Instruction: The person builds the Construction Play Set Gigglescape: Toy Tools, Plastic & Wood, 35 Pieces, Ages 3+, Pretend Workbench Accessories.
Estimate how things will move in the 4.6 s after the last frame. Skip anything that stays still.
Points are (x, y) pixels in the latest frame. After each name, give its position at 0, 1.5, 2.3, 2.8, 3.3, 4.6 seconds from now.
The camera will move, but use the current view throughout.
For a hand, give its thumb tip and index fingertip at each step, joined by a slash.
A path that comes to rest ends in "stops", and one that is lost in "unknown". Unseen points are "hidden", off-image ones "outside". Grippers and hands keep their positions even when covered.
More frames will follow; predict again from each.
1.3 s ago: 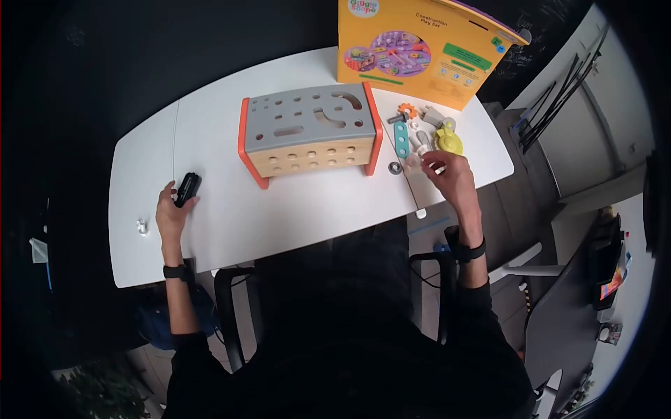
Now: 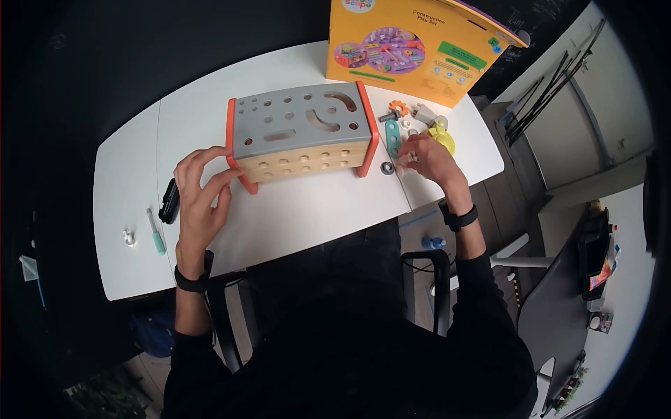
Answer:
wooden toy workbench with gray top and red sides: (302, 134) (302, 134) (302, 134) (302, 134) (302, 134) (328, 150)
white plastic bolt: (412, 158) (243, 204) (208, 165) (208, 180) hidden hidden
white plastic nut: (406, 123) (406, 123) hidden hidden hidden (306, 161)
left hand: (221, 183)/(236, 170) (252, 202)/(255, 194) (218, 175)/(226, 175) (222, 174)/(216, 157) (255, 193)/(235, 174) (264, 157)/(257, 176)
right hand: (409, 162)/(403, 151) (431, 153)/(429, 148) (408, 124)/(405, 120) (419, 123)/(420, 115) (413, 120)/(411, 113) (311, 160)/(309, 152)

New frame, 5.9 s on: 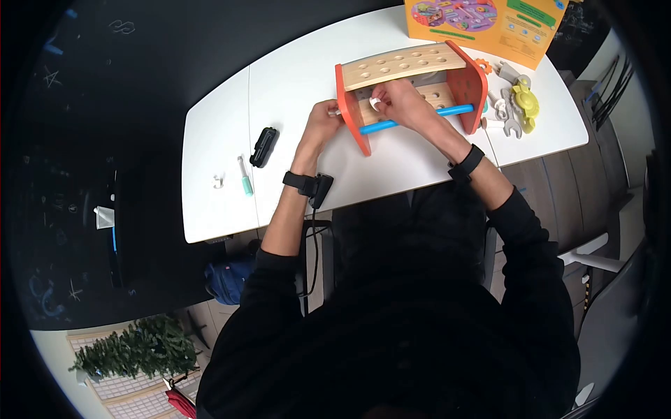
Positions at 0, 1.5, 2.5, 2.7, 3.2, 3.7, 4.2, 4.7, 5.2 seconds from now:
white plastic bolt: (335, 113) (337, 104) (345, 104) hidden hidden hidden (341, 99) (364, 106) (360, 107)
white plastic nut: (375, 103) (376, 109) (366, 98) (366, 101) (366, 102) (367, 103) (407, 163) (407, 163) (403, 139)
left hand: (347, 114)/(350, 104) (343, 103)/(344, 97) (345, 103)/(350, 97) (345, 103)/(350, 98) (346, 104)/(349, 98) (346, 102)/(350, 94) (340, 100)/(343, 90) (327, 104)/(333, 95) (333, 103)/(338, 96)
right hand: (378, 101)/(376, 95) (377, 110)/(378, 106) (369, 96)/(369, 90) (371, 102)/(368, 94) (372, 102)/(365, 104) (376, 99)/(372, 102) (380, 101)/(377, 96) (440, 200)/(430, 187) (426, 218)/(415, 211)

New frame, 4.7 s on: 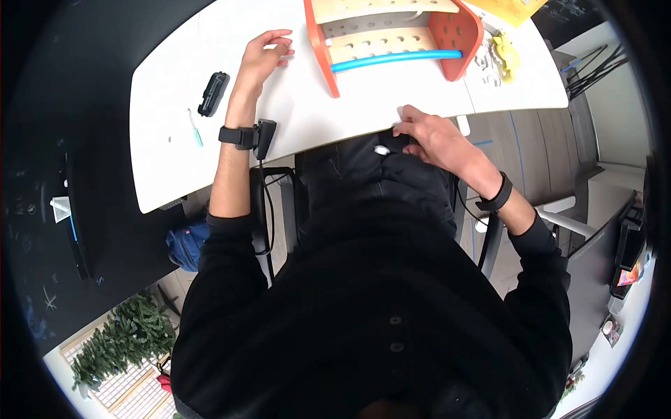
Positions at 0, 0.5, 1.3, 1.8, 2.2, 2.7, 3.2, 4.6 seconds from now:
wooden toy workbench with gray top and red sides: (392, 38) (392, 38) (392, 38) (392, 38) (392, 38) (392, 38) (392, 38) (405, 31)
white plastic nut: (382, 150) (377, 107) (365, 34) (351, 39) (342, 42) (341, 46) (341, 44) hidden
left hand: (283, 41)/(291, 31) (291, 39)/(297, 32) (309, 45)/(312, 40) (322, 43)/(323, 41) (322, 46)/(322, 42) (324, 44)/(325, 41) (317, 43)/(322, 39) (335, 15)/(336, 29)
right hand: (413, 144)/(402, 130) (394, 164)/(381, 156) (362, 30)/(360, 26) (350, 39)/(347, 40) (342, 35)/(340, 34) (347, 34)/(339, 39) (355, 33)/(351, 27) outside

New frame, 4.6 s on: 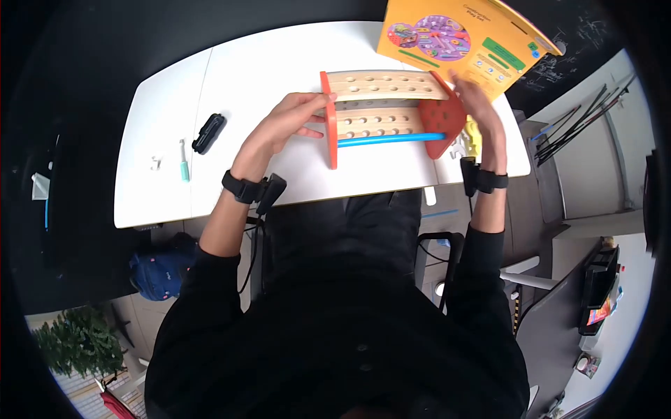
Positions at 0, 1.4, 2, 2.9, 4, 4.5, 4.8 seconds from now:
wooden toy workbench with gray top and red sides: (390, 113) (365, 97) (367, 90) (370, 93) (362, 95) stops
left hand: (336, 92)/(333, 102) (284, 73)/(287, 74) (328, 54)/(330, 52) (334, 52)/(335, 50) (330, 53)/(332, 51) stops
right hand: (447, 67)/(445, 74) (438, 76)/(437, 75) (423, 76)/(420, 58) (423, 80)/(424, 63) (433, 117)/(441, 114) (472, 120)/(470, 115) (454, 104)/(454, 90)

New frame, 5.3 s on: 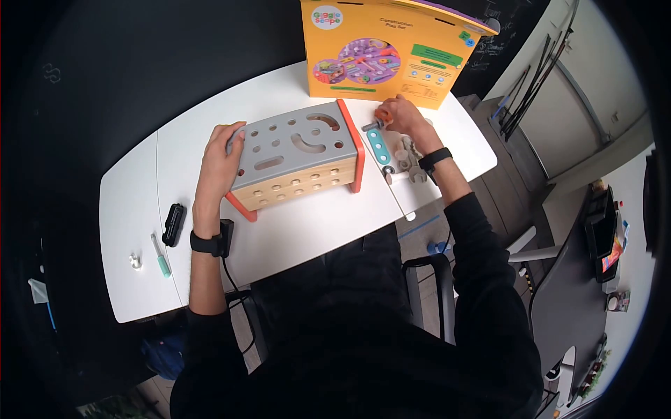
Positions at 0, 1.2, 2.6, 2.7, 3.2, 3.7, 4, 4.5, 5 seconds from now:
wooden toy workbench with gray top and red sides: (296, 156) (296, 156) (296, 156) (296, 156) (296, 156) (292, 155) (286, 157) (257, 177) (263, 170)
orange gear: (384, 115) (365, 148) (302, 206) (310, 209) (292, 206) (278, 196) (271, 191) (242, 207) (247, 202)
white plastic bolt: (397, 177) (401, 160) (379, 230) (332, 231) (295, 214) (279, 204) (274, 203) (242, 219) (241, 215)
left hand: (242, 130)/(244, 122) (297, 160)/(299, 134) (293, 205)/(296, 197) (299, 212)/(304, 199) (304, 218)/(292, 185) (288, 211)/(276, 187) (279, 211)/(252, 187) (253, 232)/(237, 185) (255, 212)/(243, 176)
right hand: (388, 122)/(378, 108) (379, 158)/(371, 128) (381, 231)/(370, 222) (352, 243)/(337, 236) (312, 211)/(299, 204) (350, 142)/(352, 111) (348, 147)/(347, 119) (317, 171)/(316, 136) (346, 137)/(340, 128)

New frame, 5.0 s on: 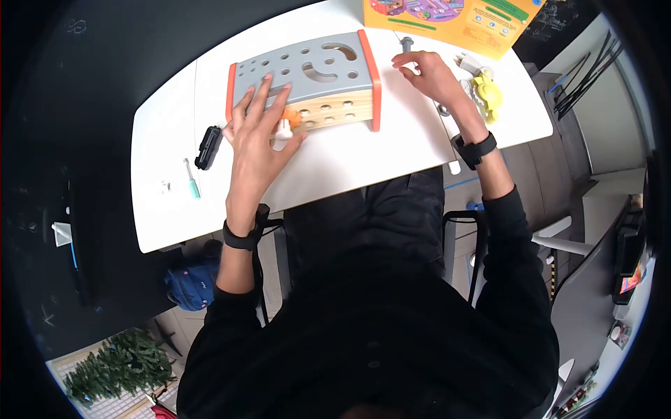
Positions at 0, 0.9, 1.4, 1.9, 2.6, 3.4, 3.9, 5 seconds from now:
gray plastic bolt: (407, 45) (407, 45) (407, 45) (407, 45) (410, 57) (421, 49) (381, 127) (256, 146)
gray plastic nut: (442, 110) (442, 110) (442, 110) (442, 110) (442, 110) (442, 110) hidden (426, 78)
left hand: (298, 130)/(289, 89) (160, 417)/(128, 395) (111, 139)/(124, 102) (289, 58)/(278, 45) (286, 58)/(277, 46) (297, 54)/(285, 41) (412, 148)/(422, 103) (279, 133)/(271, 136)
right hand: (403, 67)/(397, 57) (486, 82)/(483, 64) (465, 84)/(460, 74) (430, 66)/(420, 48) (426, 68)/(416, 60) (440, 50)/(435, 43) (421, 117)/(413, 103) (425, 82)/(418, 70)

